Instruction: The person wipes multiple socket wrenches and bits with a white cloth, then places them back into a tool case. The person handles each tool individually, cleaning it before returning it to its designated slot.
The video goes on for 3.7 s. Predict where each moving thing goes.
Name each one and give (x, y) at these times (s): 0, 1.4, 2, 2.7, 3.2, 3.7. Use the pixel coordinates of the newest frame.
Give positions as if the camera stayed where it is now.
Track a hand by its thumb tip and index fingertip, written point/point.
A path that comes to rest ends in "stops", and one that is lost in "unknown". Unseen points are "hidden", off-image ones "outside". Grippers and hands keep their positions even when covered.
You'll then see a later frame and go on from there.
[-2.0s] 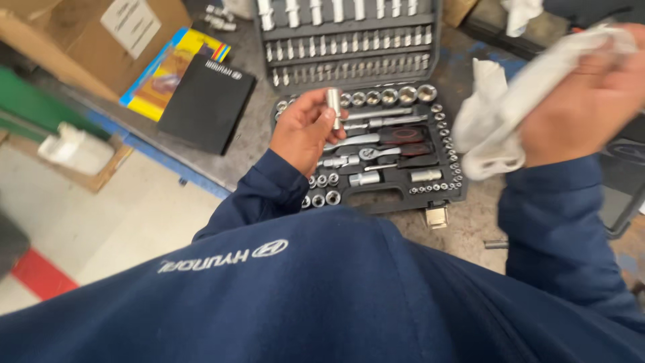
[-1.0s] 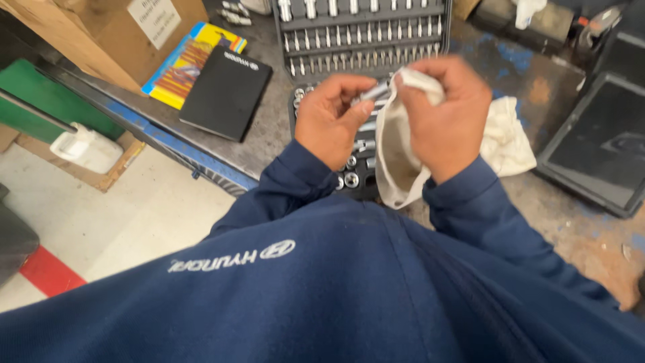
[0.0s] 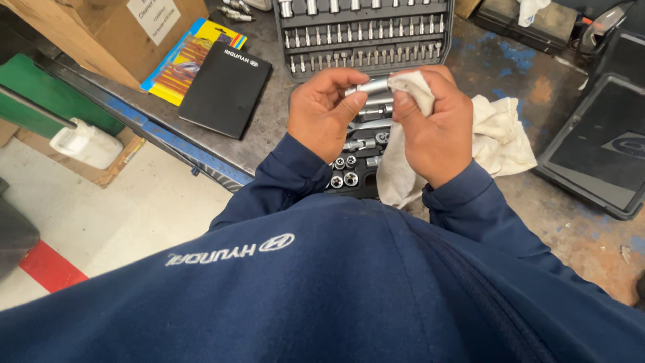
chrome deep socket: (370, 88) (375, 87) (365, 83) (366, 91) (372, 106) (356, 105)
white wiping cloth: (399, 146) (394, 156) (393, 161) (393, 164) (396, 174) (489, 119)
left hand: (363, 98)/(364, 80) (366, 87)/(372, 68) (353, 80)/(357, 69) (363, 94)/(371, 74) (369, 117)/(380, 95) (350, 101)/(353, 90)
right hand: (398, 95)/(394, 83) (393, 107)/(409, 91) (386, 110)/(389, 99) (396, 107)/(400, 98) (387, 121)/(385, 109) (546, 31)/(566, 23)

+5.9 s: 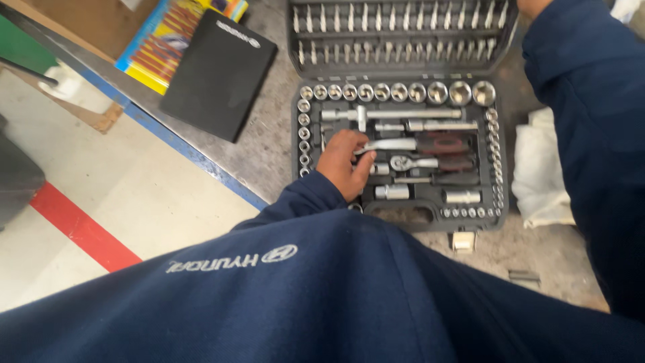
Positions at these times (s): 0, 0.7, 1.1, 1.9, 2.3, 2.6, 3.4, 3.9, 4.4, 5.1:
left hand: (372, 156)/(367, 144) (376, 154)/(370, 141) (376, 154)/(370, 140) (373, 165)/(369, 151) (376, 159)/(371, 146) (372, 153)/(369, 141) (343, 190)/(346, 173) (342, 181)/(344, 162) (330, 158)/(329, 141) (337, 156)/(329, 132)

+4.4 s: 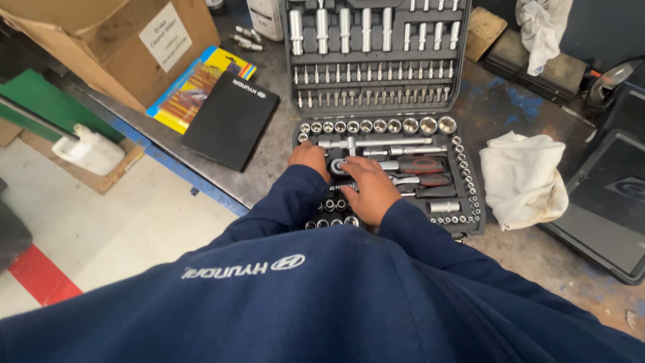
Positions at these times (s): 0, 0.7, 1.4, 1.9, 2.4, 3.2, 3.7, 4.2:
left hand: (324, 170)/(322, 157) (329, 169)/(322, 150) (322, 161)/(322, 145) (324, 166)/(324, 153) (338, 187)/(339, 160) (340, 175)/(347, 163) stops
right hand: (345, 188)/(344, 163) (343, 188)/(338, 168) (343, 181)/(339, 163) (340, 179)/(334, 160) (355, 173)/(353, 157) (359, 159)/(351, 140) (359, 151)/(348, 138) (354, 137)/(347, 131)

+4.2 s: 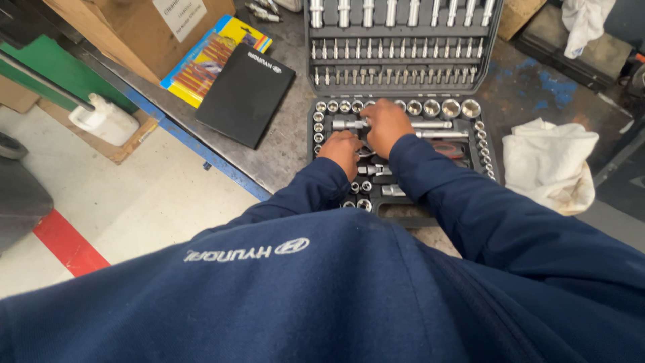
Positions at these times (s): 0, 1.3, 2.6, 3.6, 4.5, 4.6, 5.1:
left hand: (354, 159)/(363, 146) (352, 162)/(363, 148) (331, 148)/(341, 140) (347, 162)/(351, 148) stops
right hand: (372, 123)/(364, 115) (375, 143)/(366, 129) (362, 169)/(360, 147) (412, 143)/(408, 135) stops

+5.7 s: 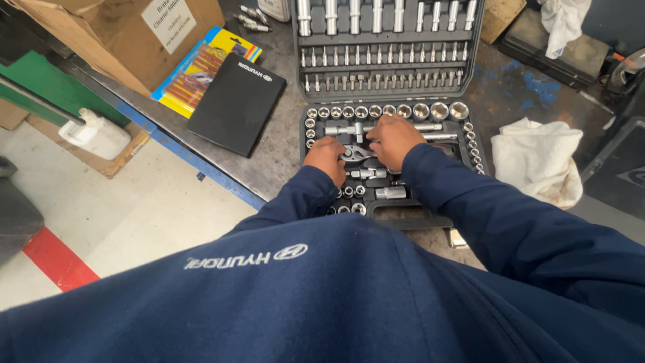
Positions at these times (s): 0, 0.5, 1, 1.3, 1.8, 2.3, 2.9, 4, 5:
left hand: (340, 162)/(344, 152) (341, 163)/(345, 151) (341, 165)/(345, 152) (342, 164)/(345, 152) (341, 165)/(344, 153) (326, 155)/(333, 142) (316, 146)/(309, 139) (319, 146)/(311, 139) (319, 136)/(312, 131)

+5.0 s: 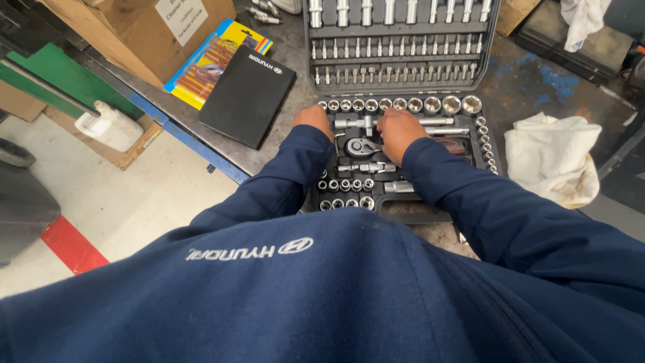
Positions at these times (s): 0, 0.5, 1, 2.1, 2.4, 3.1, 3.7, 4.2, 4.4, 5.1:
left hand: (327, 129)/(320, 125) (323, 117)/(323, 111) (319, 106)/(324, 97) (343, 116)/(341, 100) (350, 113)/(348, 102) (355, 115)/(356, 105) (353, 113)/(357, 109) (361, 111)/(367, 104) (363, 110)/(368, 104) (369, 112)/(370, 108)
right hand: (388, 140)/(382, 134) (387, 140)/(381, 135) (387, 144)/(381, 135) (388, 144)/(382, 136) (387, 143)/(381, 136) (379, 132)/(378, 130) (374, 110)/(371, 106) (383, 109)/(381, 103) (384, 108)/(381, 103) (397, 109)/(398, 103)

